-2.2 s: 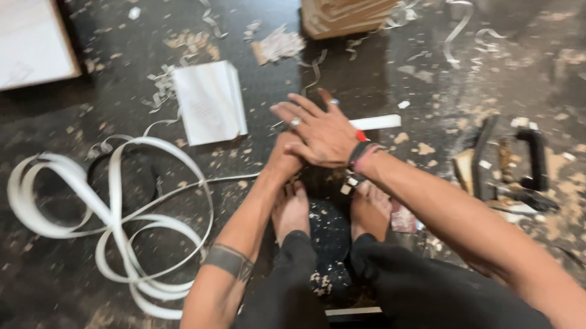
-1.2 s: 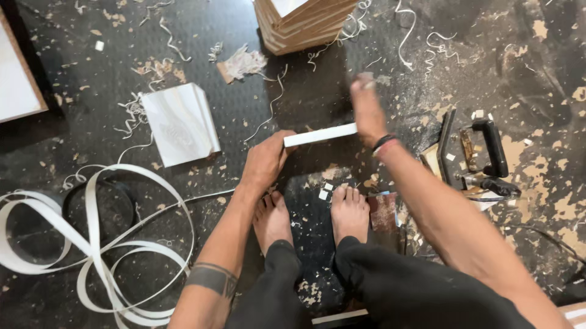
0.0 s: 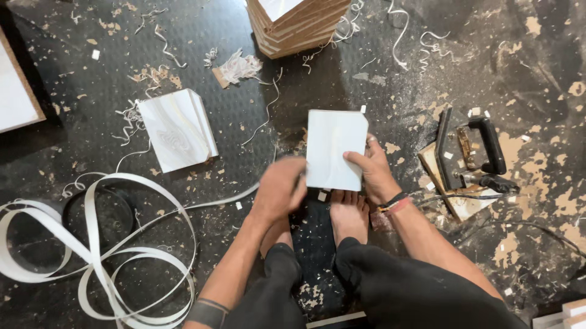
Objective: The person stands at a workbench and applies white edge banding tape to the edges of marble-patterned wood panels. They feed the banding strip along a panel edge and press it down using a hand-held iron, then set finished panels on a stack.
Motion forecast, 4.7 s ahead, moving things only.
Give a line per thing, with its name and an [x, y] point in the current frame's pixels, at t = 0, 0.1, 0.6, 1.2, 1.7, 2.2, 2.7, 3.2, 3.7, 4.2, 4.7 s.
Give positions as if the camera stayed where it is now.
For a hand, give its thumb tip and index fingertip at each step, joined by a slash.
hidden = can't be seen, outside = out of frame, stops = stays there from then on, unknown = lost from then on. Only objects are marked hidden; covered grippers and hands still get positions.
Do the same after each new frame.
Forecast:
small white marble-patterned panel: [336, 149] [331, 154] [323, 158] [247, 148] [167, 130] stops
small white marble-patterned panel: [279, 7] [279, 7] [279, 7] [279, 7] [279, 7] [279, 7] [279, 7] [279, 7] outside [313, 84] [306, 131]
long white edge banding tape: [95, 259] [95, 259] [95, 259] [95, 259] [95, 259] [95, 259] [95, 259] [95, 261] [94, 259] [95, 259] [108, 252]
left hand: [305, 179]/[307, 160] [301, 161]/[278, 135] [304, 156]/[284, 121] [225, 148]/[213, 138] [139, 115]/[130, 101] [160, 116]/[141, 107] [258, 163]/[244, 150] [262, 176]/[260, 174] [264, 172]/[261, 169] [263, 177]/[263, 174] [250, 155]/[253, 147]
right hand: [346, 154]/[353, 135] [345, 152]/[346, 135] [338, 156]/[337, 135] [313, 170]/[308, 150] [325, 171]/[321, 162] [322, 169]/[317, 162] [318, 132]/[315, 119] [338, 27]/outside [303, 82]/[316, 12] [363, 86]/[366, 64] [334, 126]/[340, 108]

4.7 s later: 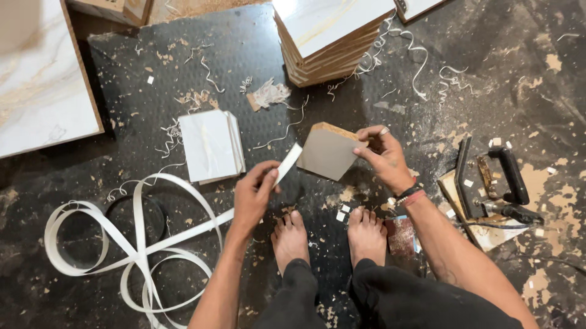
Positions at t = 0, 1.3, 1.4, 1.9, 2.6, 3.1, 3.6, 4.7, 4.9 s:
small white marble-patterned panel: [330, 152] [333, 155] [335, 151] [328, 156] [329, 154] [333, 152] [335, 151] [324, 159] [319, 161]
long white edge banding tape: [142, 253] [154, 245] [156, 243] [119, 274] [138, 258] [138, 259] [182, 223] [119, 271] [119, 273]
old metal iron with black handle: [490, 179] [490, 179] [490, 179] [490, 179] [490, 179] [490, 179] [496, 187] [374, 143] [362, 144]
black power cord with connector: [520, 215] [520, 215] [520, 215] [520, 215] [520, 215] [520, 215] [520, 215] [421, 173] [408, 173]
left hand: [276, 172]/[279, 164] [292, 175]/[284, 152] [256, 198]/[251, 178] outside [319, 160]/[318, 149] [321, 157]/[320, 152] [318, 156]/[315, 149] [324, 155]/[320, 150] [321, 157]/[315, 153]
right hand: [355, 149]/[362, 133] [356, 146]/[354, 135] [362, 141]/[360, 134] [355, 143]/[355, 139] [350, 149]/[350, 137] [358, 147]/[357, 134] [504, 147]/[512, 149] [366, 92]/[387, 106] [352, 96]/[374, 108]

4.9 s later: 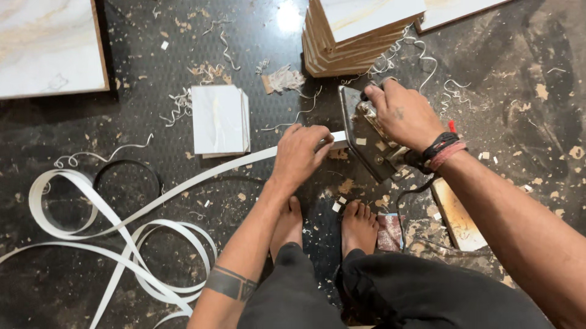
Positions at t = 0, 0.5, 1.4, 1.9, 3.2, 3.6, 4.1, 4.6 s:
small white marble-patterned panel: [334, 143] [318, 145] [325, 146] [320, 146] [323, 146] [332, 145] [343, 143] [341, 142]
long white edge banding tape: [121, 227] [116, 228] [117, 227] [118, 225] [123, 225] [125, 224] [138, 220] [138, 221]
old metal iron with black handle: [375, 133] [352, 134] [358, 135] [351, 135] [351, 136] [387, 134] [465, 192] [481, 186]
black power cord with connector: [419, 163] [393, 166] [395, 171] [387, 170] [395, 176] [431, 169] [497, 222] [507, 224]
left hand: [331, 143]/[326, 139] [316, 146]/[312, 132] [318, 148]/[314, 137] [316, 139]/[310, 139] [320, 151]/[320, 144] [319, 156]/[323, 146] [322, 152]/[321, 147] [321, 149]/[320, 145]
right hand: [371, 88]/[388, 103] [344, 91]/[364, 105] [352, 95]/[373, 106] [343, 96]/[366, 107] [345, 100]/[367, 106] [393, 97]/[404, 105] [471, 159]/[479, 168] [373, 151]/[376, 131]

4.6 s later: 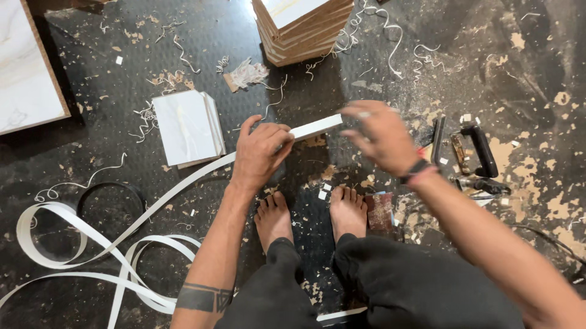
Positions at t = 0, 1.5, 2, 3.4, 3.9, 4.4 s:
right hand: [344, 134]/[344, 114] [279, 100]/[301, 99] [256, 108]/[276, 112] [326, 71]/[315, 58] [342, 112]/[341, 115] [325, 98]/[337, 98]

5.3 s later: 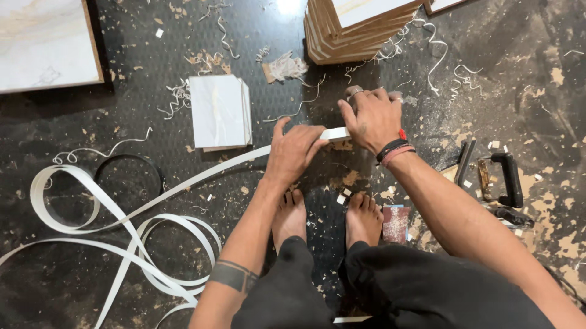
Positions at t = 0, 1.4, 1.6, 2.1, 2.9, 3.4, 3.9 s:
long white edge banding tape: [125, 220] [217, 171] [218, 171] [219, 172] [132, 221] [133, 216] [132, 213]
black power cord with connector: [515, 218] [515, 218] [510, 215] [528, 235] [566, 284] stops
left hand: [325, 141]/[322, 129] [317, 129]/[310, 123] [318, 129]/[311, 122] [316, 131]/[310, 125] [326, 131]/[319, 127] [320, 133]/[314, 123] [326, 140]/[321, 132]
right hand: [342, 103]/[351, 91] [529, 185]/[536, 192] [504, 208]/[525, 203] [505, 236]/[527, 234] [363, 128]/[362, 110] [341, 132]/[336, 113] [368, 140]/[362, 121]

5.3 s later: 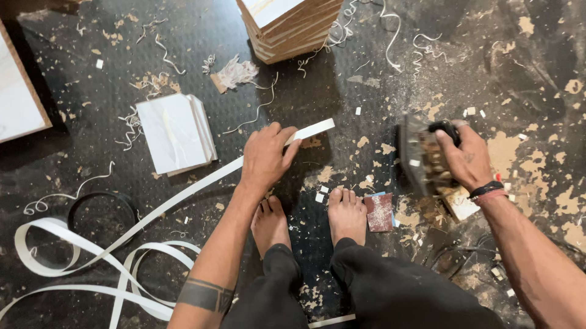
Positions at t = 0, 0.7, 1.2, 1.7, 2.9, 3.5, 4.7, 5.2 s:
small white marble-patterned panel: [305, 135] [303, 133] [301, 134] [300, 136] [274, 146] [259, 155] [247, 160] [247, 160]
long white edge banding tape: [105, 253] [90, 256] [91, 259] [90, 262] [82, 274] [80, 276] [95, 274] [103, 272]
old metal iron with black handle: [430, 157] [359, 138] [354, 132] [342, 127] [297, 139] [277, 145] [266, 148] [265, 150]
left hand: [298, 141]/[294, 131] [298, 139]/[293, 132] [297, 139]/[291, 133] [298, 141]/[291, 134] [273, 151]/[263, 146] [251, 153]/[247, 153] [242, 188]/[240, 181] [235, 197]/[214, 181]
right hand: [440, 132]/[445, 128] [373, 102]/[369, 107] [366, 98]/[364, 101] [346, 101]/[353, 88] [287, 111]/[311, 103] [265, 117]/[285, 108] [254, 122]/[275, 111] [249, 124]/[270, 111]

